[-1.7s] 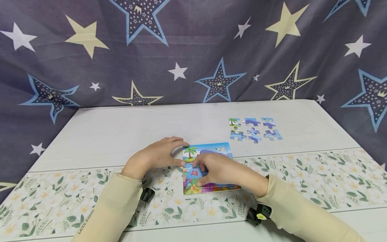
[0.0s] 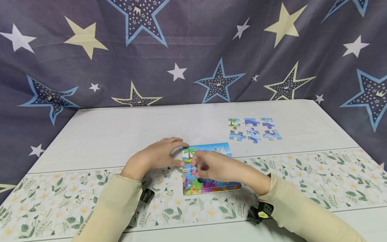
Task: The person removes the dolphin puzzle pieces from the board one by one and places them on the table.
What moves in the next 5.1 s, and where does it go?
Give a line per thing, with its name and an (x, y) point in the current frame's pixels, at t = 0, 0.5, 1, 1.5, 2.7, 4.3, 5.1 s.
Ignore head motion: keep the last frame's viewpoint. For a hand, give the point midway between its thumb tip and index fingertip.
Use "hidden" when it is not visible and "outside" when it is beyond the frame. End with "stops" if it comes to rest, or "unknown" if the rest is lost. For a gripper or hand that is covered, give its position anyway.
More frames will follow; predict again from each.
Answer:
puzzle piece with red fish and green coral: (193, 179) (197, 175) (209, 166) (224, 157) (240, 145) (240, 150) (240, 149)
right hand: (190, 171) (192, 167) (204, 155) (217, 146) (234, 135) (235, 144) (232, 140)

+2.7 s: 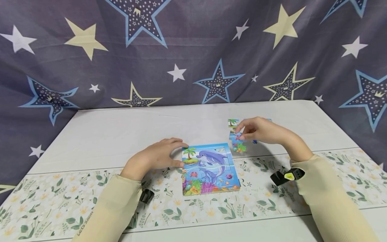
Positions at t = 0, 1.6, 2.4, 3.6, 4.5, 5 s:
right hand: (234, 136) (235, 144) (232, 140) (208, 163) (203, 175) (203, 179)

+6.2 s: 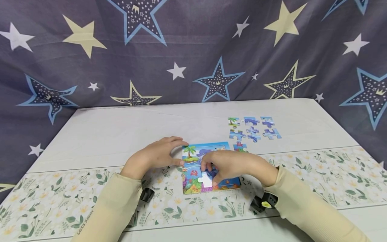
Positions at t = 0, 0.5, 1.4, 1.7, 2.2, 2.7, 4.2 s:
puzzle piece with pink coral: (207, 179) (207, 179) (208, 180) (208, 179) (209, 177) (214, 172) (244, 145)
right hand: (204, 178) (203, 178) (202, 176) (202, 175) (202, 173) (207, 166) (239, 139)

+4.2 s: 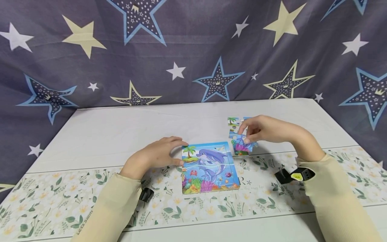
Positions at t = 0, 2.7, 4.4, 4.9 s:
puzzle piece with pink coral: (243, 145) (259, 148) stops
right hand: (238, 139) (251, 144) (233, 146) (221, 160)

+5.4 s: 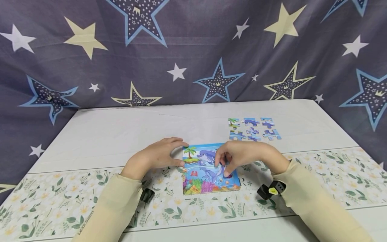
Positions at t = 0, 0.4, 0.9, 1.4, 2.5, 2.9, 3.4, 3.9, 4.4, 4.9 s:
blue corner puzzle piece with red fish: (228, 179) (228, 179) (227, 178) (227, 178) (226, 178) (226, 179) (226, 178) (230, 168) (243, 158) (253, 151)
right hand: (217, 171) (217, 174) (217, 176) (217, 176) (217, 177) (216, 177) (218, 172) (223, 162) (234, 152) (245, 145)

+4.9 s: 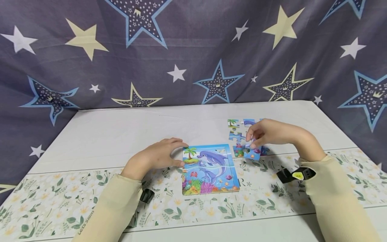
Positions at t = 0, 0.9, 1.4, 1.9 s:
blue corner puzzle piece with red fish: (252, 152) (275, 142) (278, 148) (278, 149)
right hand: (245, 145) (265, 136) (268, 141) (265, 142)

